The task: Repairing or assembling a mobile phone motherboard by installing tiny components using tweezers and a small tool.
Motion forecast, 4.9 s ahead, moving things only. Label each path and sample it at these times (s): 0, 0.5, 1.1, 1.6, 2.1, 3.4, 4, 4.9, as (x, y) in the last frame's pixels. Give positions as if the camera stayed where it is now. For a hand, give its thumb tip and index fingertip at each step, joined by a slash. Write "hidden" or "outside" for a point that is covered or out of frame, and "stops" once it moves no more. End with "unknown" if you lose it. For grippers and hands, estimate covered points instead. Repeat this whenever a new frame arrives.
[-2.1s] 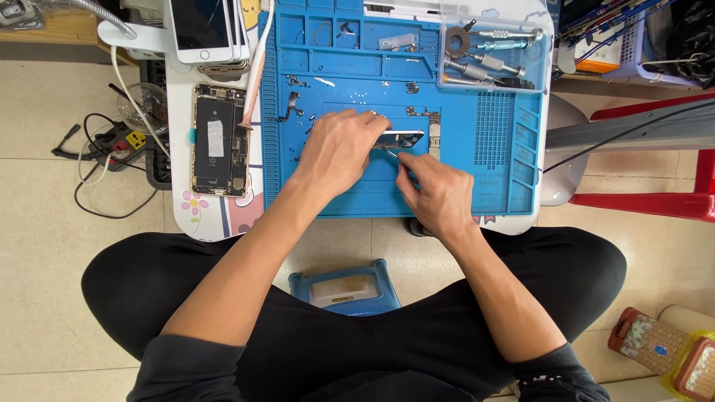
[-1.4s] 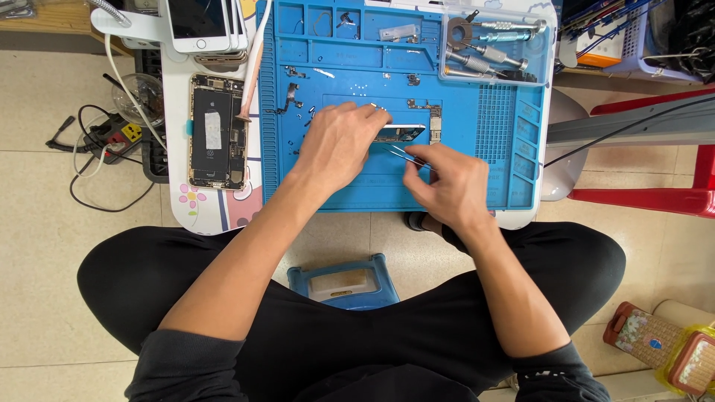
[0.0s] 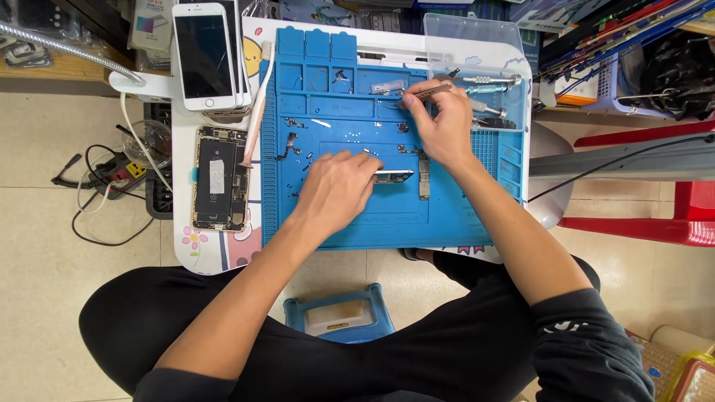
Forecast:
metal tweezers: (425, 93) (422, 96) (421, 95) (420, 95) (430, 97) (438, 160) (454, 161) (428, 204)
left hand: (372, 176)/(374, 176) (372, 177)/(374, 177) (379, 185)/(376, 175) (393, 185)/(385, 162) (378, 162)/(388, 150) (386, 170)/(389, 169) stops
right hand: (405, 92)/(405, 94) (402, 96)/(401, 97) (402, 95)/(400, 97) (401, 95)/(398, 98) (409, 96)/(405, 99) (423, 159)/(416, 164) (435, 163)/(437, 162) (417, 188)/(408, 191)

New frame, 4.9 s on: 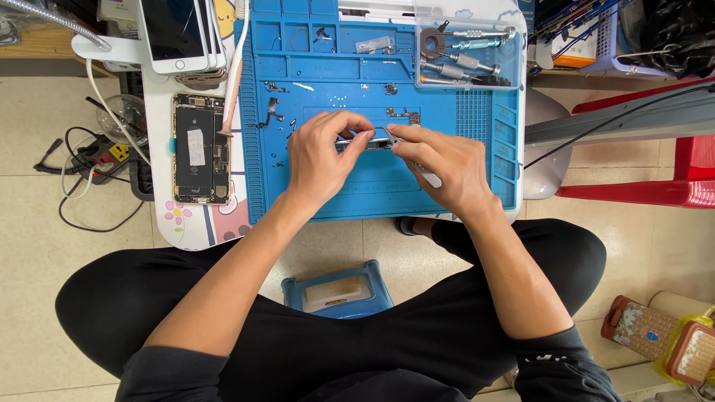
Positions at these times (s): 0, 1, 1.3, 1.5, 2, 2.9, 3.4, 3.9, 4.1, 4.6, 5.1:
metal tweezers: (416, 164) (415, 161) (442, 150) (443, 171) (396, 162) (396, 163) (396, 163) (396, 164) (396, 163) (399, 166) (475, 142)
left hand: (368, 133)/(370, 130) (367, 132)/(371, 128) (366, 128)/(372, 132) (363, 159)/(372, 137) (350, 152)/(363, 139) stops
right hand: (404, 149)/(394, 151) (401, 147)/(392, 152) (410, 145)/(416, 146) (420, 165)/(420, 165) (386, 158)/(385, 157) (380, 158)/(382, 156) (381, 157)/(383, 156) (382, 159)/(383, 157) (381, 158)/(381, 156) (383, 158)/(384, 157) (466, 151)/(468, 135)

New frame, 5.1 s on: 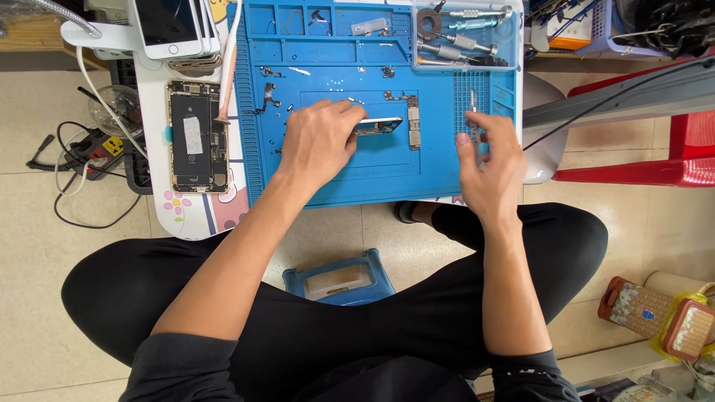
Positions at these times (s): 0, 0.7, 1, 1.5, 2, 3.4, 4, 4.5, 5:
opened phone with raised white screen: (369, 126) (369, 128) (368, 127) (369, 127) (364, 128) (359, 127) (354, 130) stops
metal tweezers: (474, 123) (442, 136) (442, 136) (442, 136) hidden hidden hidden hidden hidden
silver precision screwdriver: (466, 42) (466, 42) (467, 40) (499, 33) (394, 120) (377, 123) (360, 128) hidden hidden
left hand: (348, 137)/(360, 125) (349, 132)/(356, 129) (347, 129)/(358, 125) (347, 128)/(358, 125) (347, 133)/(357, 125) (348, 133)/(357, 122) (343, 132)/(350, 128) (343, 130)/(344, 127) (340, 136)/(345, 123)
right hand: (465, 132)/(467, 116) (470, 92)/(466, 90) (469, 45)/(475, 34) (487, 31)/(488, 35) (381, 116)/(384, 123) (368, 120)/(370, 123) (364, 120)/(361, 123) (361, 113)/(356, 114) (359, 111)/(352, 107)

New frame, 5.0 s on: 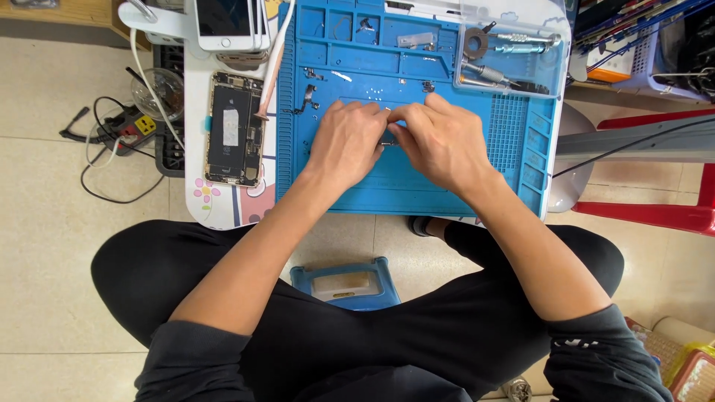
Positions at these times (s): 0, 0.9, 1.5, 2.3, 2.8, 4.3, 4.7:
right hand: (401, 122)/(395, 118) (399, 123)/(393, 115) (399, 119)/(397, 112) (396, 118)/(396, 116) (398, 120)/(402, 119) (412, 136)/(414, 112) outside

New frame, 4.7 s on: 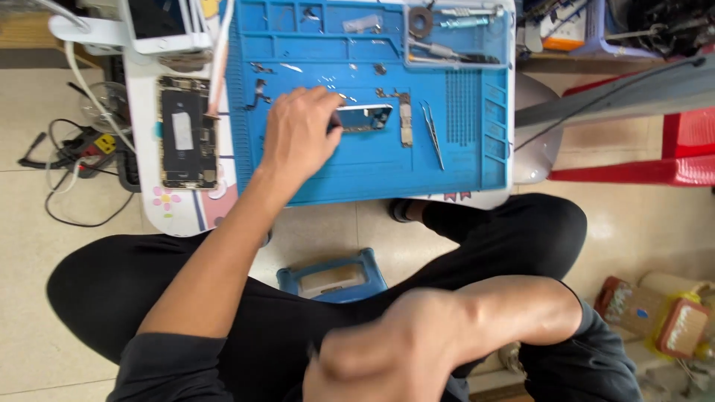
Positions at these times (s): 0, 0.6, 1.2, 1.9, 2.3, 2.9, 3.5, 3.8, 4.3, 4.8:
silver precision screwdriver: hidden (380, 228) (359, 155) (356, 155) (358, 158) (360, 162) (468, 133) (502, 30) (467, 40) (460, 33)
left hand: (334, 128)/(333, 119) (325, 127)/(342, 111) (323, 119)/(342, 109) (327, 121)/(339, 114) (330, 127)/(339, 115) (334, 126)/(335, 126) (332, 130)/(337, 123) (336, 126)/(339, 116) (335, 123)/(340, 115) (344, 130)/(348, 123)
right hand: (272, 400)/(306, 393) (372, 220)/(367, 232) (365, 148)/(348, 129) (360, 151)/(349, 130) (357, 161)/(352, 131) (362, 162)/(352, 131) (441, 139)/(439, 138) (510, 28)/(508, 24) (473, 46)/(473, 37) (449, 109)/(452, 107)

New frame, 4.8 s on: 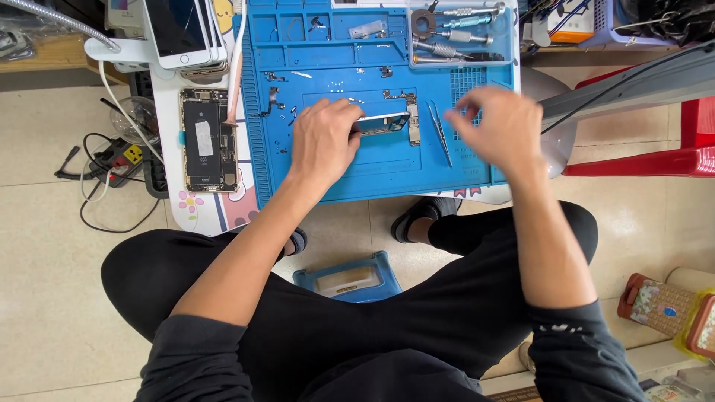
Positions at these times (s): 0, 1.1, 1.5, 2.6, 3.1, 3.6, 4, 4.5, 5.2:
metal tweezers: (440, 133) (421, 14) (404, 36) (393, 37) (399, 32) (439, 77) (431, 102) (425, 104) (425, 126)
left hand: (353, 134)/(356, 127) (353, 134)/(357, 126) (352, 133)/(356, 126) (353, 134)/(358, 126) (352, 133)/(359, 122) (368, 115)/(362, 115) (367, 110)/(373, 107) stops
right hand: (453, 111)/(456, 109) (397, 32)/(400, 41) (387, 41)/(385, 36) (375, 41)/(372, 38) (376, 37)/(372, 36) (412, 82)/(408, 82) (403, 105)/(399, 104) (397, 109)/(393, 109) (398, 117)/(392, 112)

